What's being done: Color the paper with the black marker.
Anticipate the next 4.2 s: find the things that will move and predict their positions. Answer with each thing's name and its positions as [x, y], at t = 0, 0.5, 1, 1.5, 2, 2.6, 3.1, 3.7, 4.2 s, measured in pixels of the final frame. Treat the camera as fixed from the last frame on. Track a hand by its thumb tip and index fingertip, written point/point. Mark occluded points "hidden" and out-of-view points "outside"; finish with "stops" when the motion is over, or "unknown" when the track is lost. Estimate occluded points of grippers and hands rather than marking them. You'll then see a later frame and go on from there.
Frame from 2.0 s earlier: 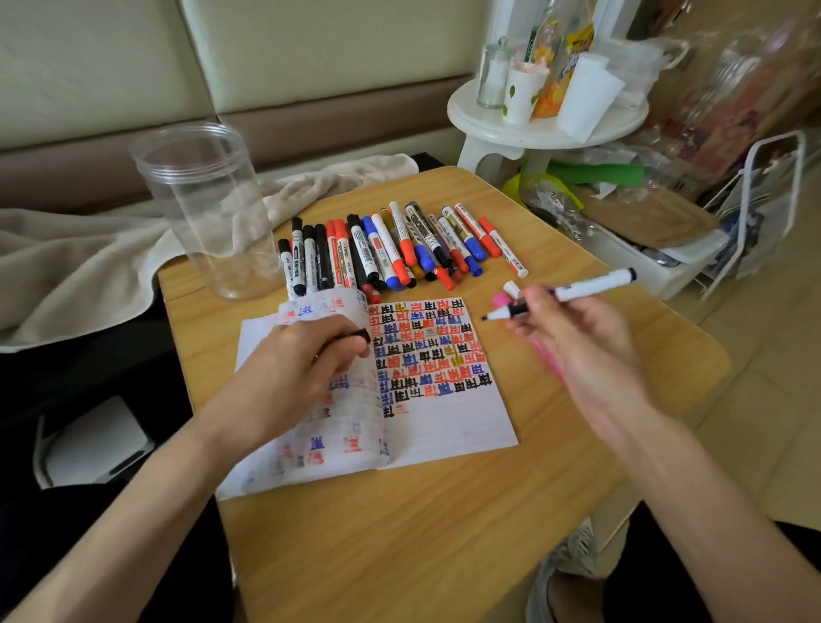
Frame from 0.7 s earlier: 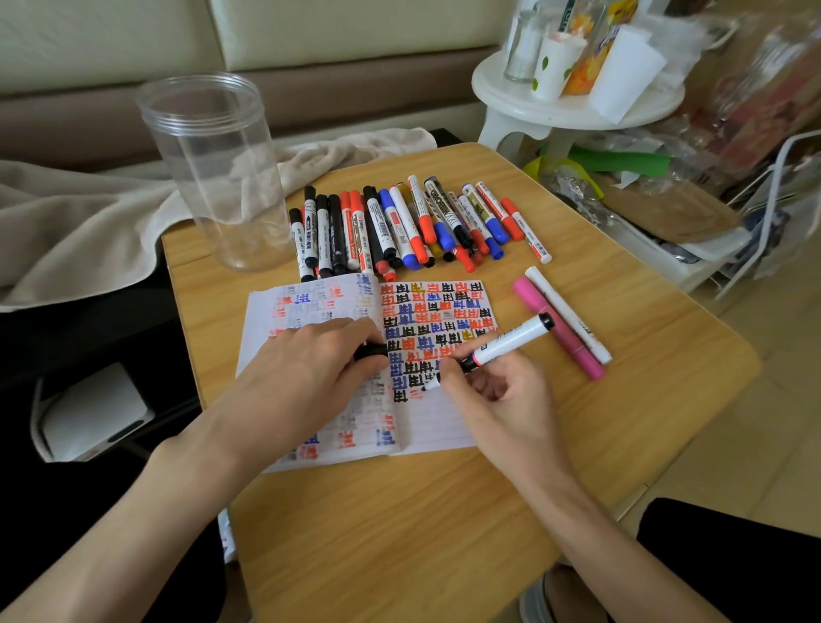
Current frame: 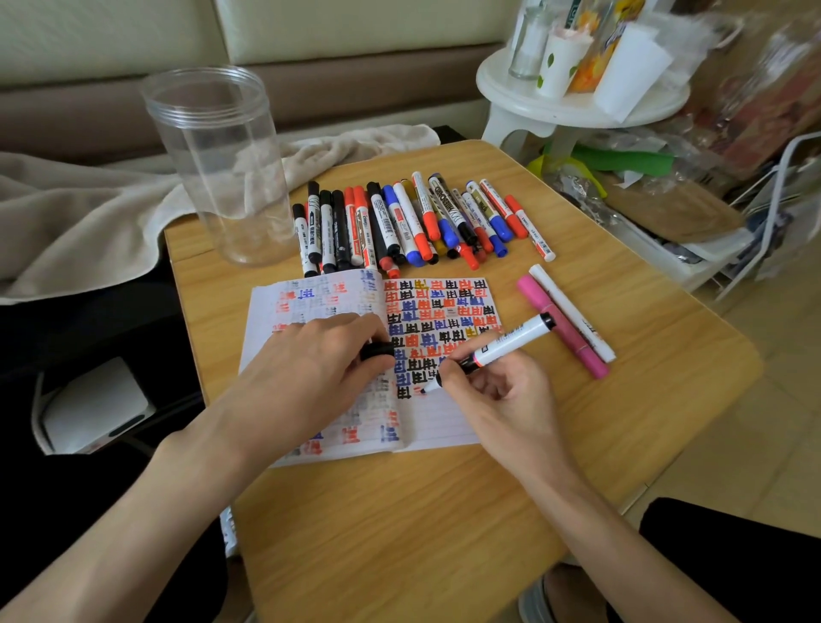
black marker with black-and-white barrel: [490, 352] [495, 349] [491, 350] [494, 350] [500, 348] [496, 349] [520, 324] [493, 330] [452, 331]
black marker cap: [377, 349] [378, 351] [377, 352] [378, 352] [378, 351] [378, 353] [404, 337] [411, 339] [383, 323]
left hand: [395, 355]/[386, 347] [397, 357]/[387, 349] [396, 360]/[388, 349] [396, 361]/[387, 350] [397, 361]/[389, 349] [396, 362]/[389, 349] [423, 359]/[415, 334] [430, 360]/[422, 335] [396, 339]/[398, 320]
right hand: [441, 368]/[448, 366] [447, 360]/[453, 360] [443, 367]/[448, 364] [446, 361]/[451, 361] [451, 360]/[454, 359] [447, 370]/[450, 370] [469, 332]/[473, 322] [449, 343]/[450, 330] [470, 343]/[463, 322]

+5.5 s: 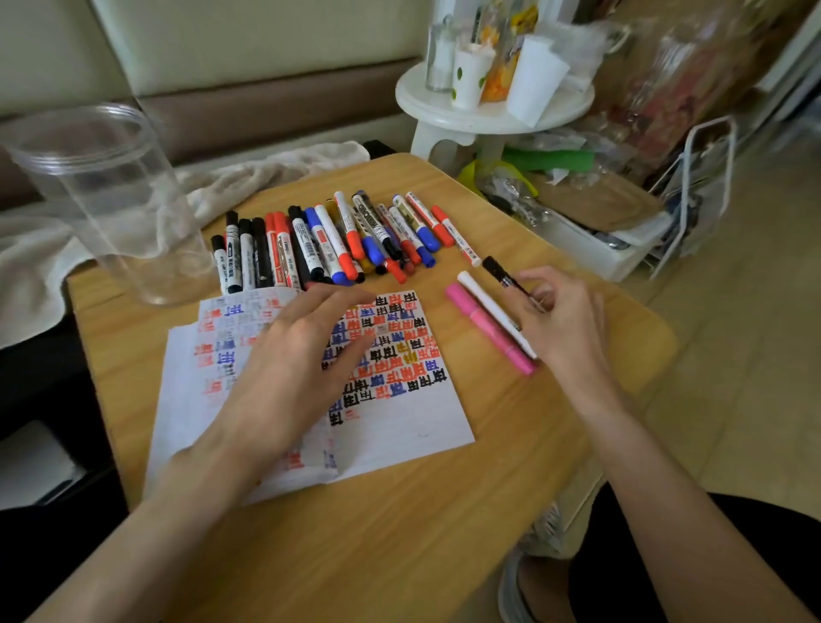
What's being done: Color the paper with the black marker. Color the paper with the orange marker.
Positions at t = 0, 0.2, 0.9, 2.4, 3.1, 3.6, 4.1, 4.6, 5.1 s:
black marker with black-and-white barrel: [523, 294] [501, 306] [480, 315] stops
black marker cap: [494, 267] [478, 279] [466, 277] stops
orange marker: [457, 236] [457, 236] [457, 236] [407, 267] [416, 324] [418, 318] [463, 304] [427, 360] [408, 369]
orange marker cap: [439, 213] [439, 213] [439, 213] [359, 276] [358, 345] [358, 349] [313, 362] [307, 373] [309, 370]
left hand: [369, 336]/[373, 293] [375, 334]/[381, 295] [354, 333]/[361, 297] [330, 327]/[329, 267] [351, 350]/[353, 349] [351, 350]/[360, 373] [311, 370]/[322, 370] [315, 376]/[318, 370] [318, 372]/[319, 367]
right hand: [508, 286]/[516, 275] [501, 291]/[500, 289] [454, 294]/[485, 271] [444, 266]/[444, 251] [371, 327]/[365, 342] [370, 336]/[364, 340] [425, 310]/[415, 315] [385, 377]/[382, 377] [369, 386]/[368, 384]

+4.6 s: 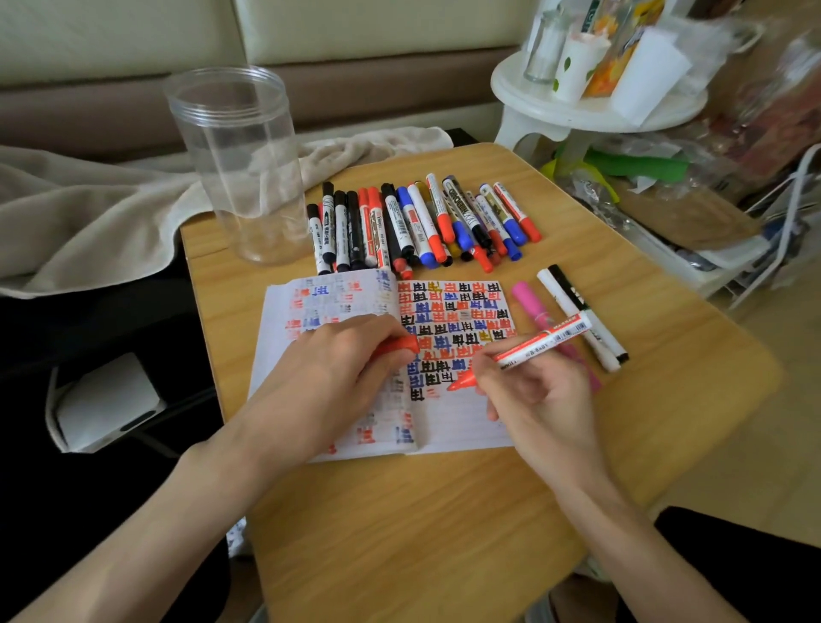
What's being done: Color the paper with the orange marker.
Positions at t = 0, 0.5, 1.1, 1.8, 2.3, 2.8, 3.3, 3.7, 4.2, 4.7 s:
orange marker: [523, 351] [499, 357] [504, 357] [500, 361] [506, 358] [499, 364] [501, 363] [511, 359] [519, 350] [503, 339]
orange marker cap: [400, 346] [402, 343] [402, 344] [402, 344] [403, 344] [403, 345] [403, 346] [402, 347] [407, 352] [426, 351]
left hand: [413, 349]/[411, 344] [416, 346]/[412, 342] [416, 347]/[410, 344] [418, 348]/[411, 346] [419, 349]/[412, 342] [417, 350]/[412, 344] [419, 351]/[413, 343] [421, 352]/[413, 343] [424, 365]/[425, 347] [446, 365]/[442, 345]
right hand: [476, 361]/[474, 361] [457, 368]/[456, 366] [458, 369]/[460, 373] [454, 372]/[457, 377] [464, 366]/[461, 366] [451, 384]/[455, 378] [453, 381]/[459, 378] [468, 373]/[469, 372] [469, 361]/[472, 361] [469, 350]/[474, 339]

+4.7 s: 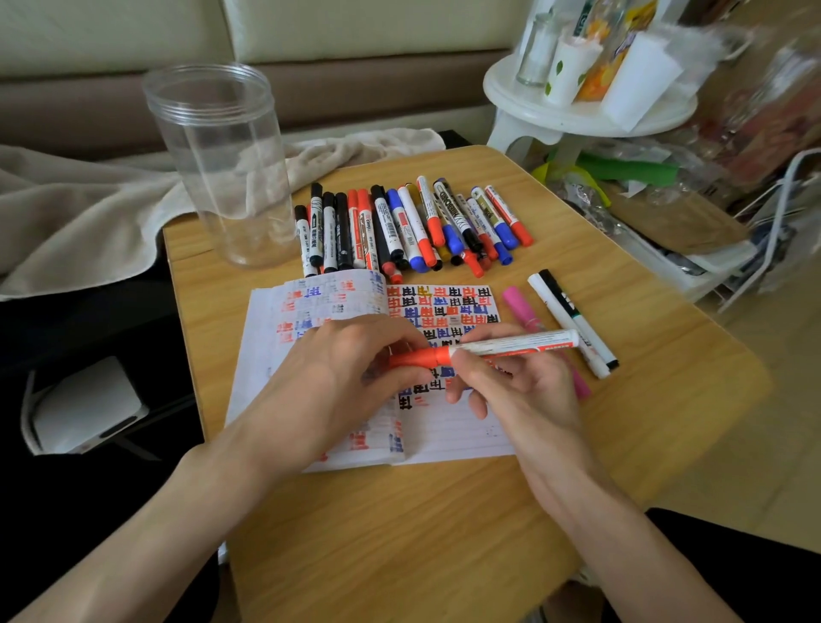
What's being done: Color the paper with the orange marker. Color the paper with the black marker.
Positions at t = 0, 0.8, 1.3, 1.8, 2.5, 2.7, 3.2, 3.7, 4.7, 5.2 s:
orange marker: [490, 348] [460, 328] [458, 340] [493, 336] [603, 317] [595, 314] [611, 320] stops
orange marker cap: [413, 358] [398, 326] [397, 330] [438, 319] [577, 289] [574, 287] [577, 286] stops
black marker with white barrel: [457, 216] [457, 216] [457, 216] [457, 216] [457, 216] [457, 216] [457, 216] [457, 216] [400, 264] [493, 303]
black marker cap: [472, 241] [472, 241] [472, 241] [472, 241] [472, 241] [472, 241] [472, 241] [472, 241] [431, 334] [424, 333]
left hand: [433, 374]/[429, 353] [404, 319]/[402, 315] [395, 328]/[398, 325] [435, 324]/[442, 292] [451, 322]/[453, 289] [447, 318]/[451, 292] [416, 309]/[423, 285] [387, 303]/[395, 278] [427, 285]/[421, 317] [461, 335]/[443, 327]
right hand: [456, 358]/[462, 347] [479, 336]/[468, 314] [466, 351]/[463, 325] [479, 348]/[477, 327] [600, 310]/[594, 318] [595, 306]/[591, 309] [492, 262]/[509, 251] [483, 215]/[496, 216] [431, 307]/[430, 305] [480, 293]/[468, 310]

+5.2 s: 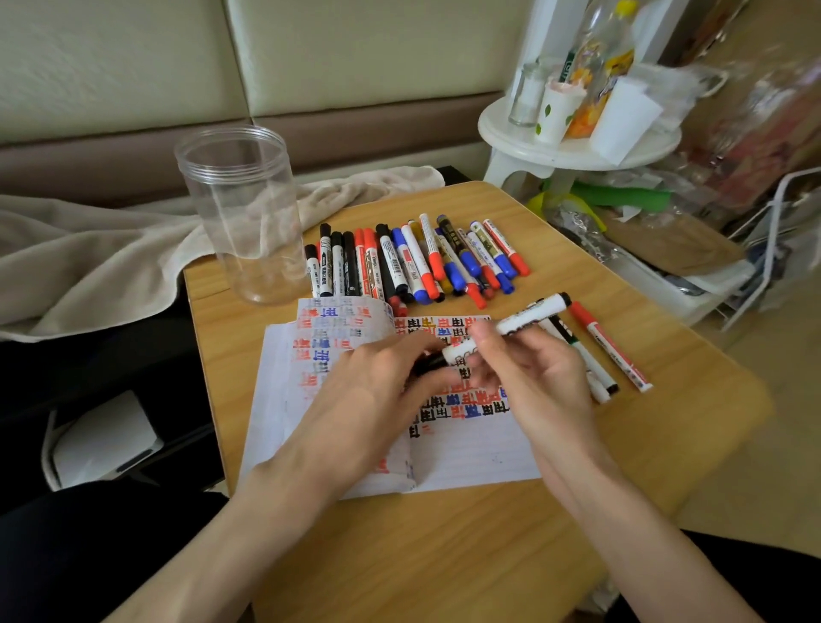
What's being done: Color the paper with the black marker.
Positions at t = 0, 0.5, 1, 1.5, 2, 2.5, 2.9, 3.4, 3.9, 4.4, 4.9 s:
black marker with white barrel: [494, 333] [504, 348] [614, 306] [508, 379] [506, 385] [499, 388] [502, 389] [497, 391] [505, 387] [501, 389] [507, 386]
black marker cap: [430, 364] [433, 368] [404, 359] [401, 383] stops
left hand: [463, 366]/[447, 358] [451, 370]/[450, 387] [417, 364]/[418, 387] [423, 382]/[414, 393] [422, 386]/[414, 390] stops
right hand: [480, 327]/[470, 342] [474, 349]/[464, 360] [595, 301]/[564, 308] [459, 396]/[464, 391] [454, 404]/[458, 398] [446, 409]/[450, 404] [448, 410]/[453, 404] [446, 416]/[451, 412] [450, 408]/[455, 403] [447, 411]/[449, 406] [452, 404]/[456, 400]

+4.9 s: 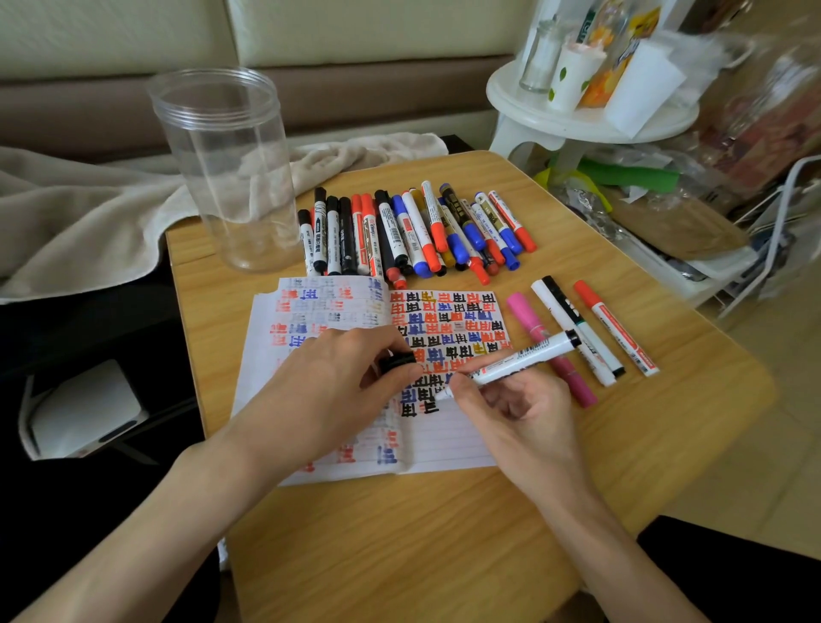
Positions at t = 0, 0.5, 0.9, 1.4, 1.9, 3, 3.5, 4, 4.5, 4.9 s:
black marker with white barrel: [509, 366] [511, 365] [511, 363] [532, 343] [502, 344] [488, 353] [476, 349] [410, 280] outside [227, 121]
black marker cap: [398, 361] [397, 363] [397, 362] [408, 361] [424, 361] [412, 339] [404, 339] [368, 236] outside [195, 40]
left hand: [421, 366]/[412, 361] [422, 367]/[412, 366] [422, 366]/[413, 366] [415, 370]/[427, 354] [433, 380]/[427, 356] [426, 351]/[428, 335] [405, 343]/[426, 338] [386, 264]/[388, 243] outside [206, 62]/[189, 12]
right hand: [453, 382]/[457, 379] [455, 383]/[460, 378] [456, 386]/[460, 382] [493, 342]/[485, 343] [475, 352]/[473, 343] [490, 361]/[480, 344] [477, 354]/[469, 341] [416, 327]/[440, 271] [359, 342]/[349, 319] [351, 337]/[344, 311]

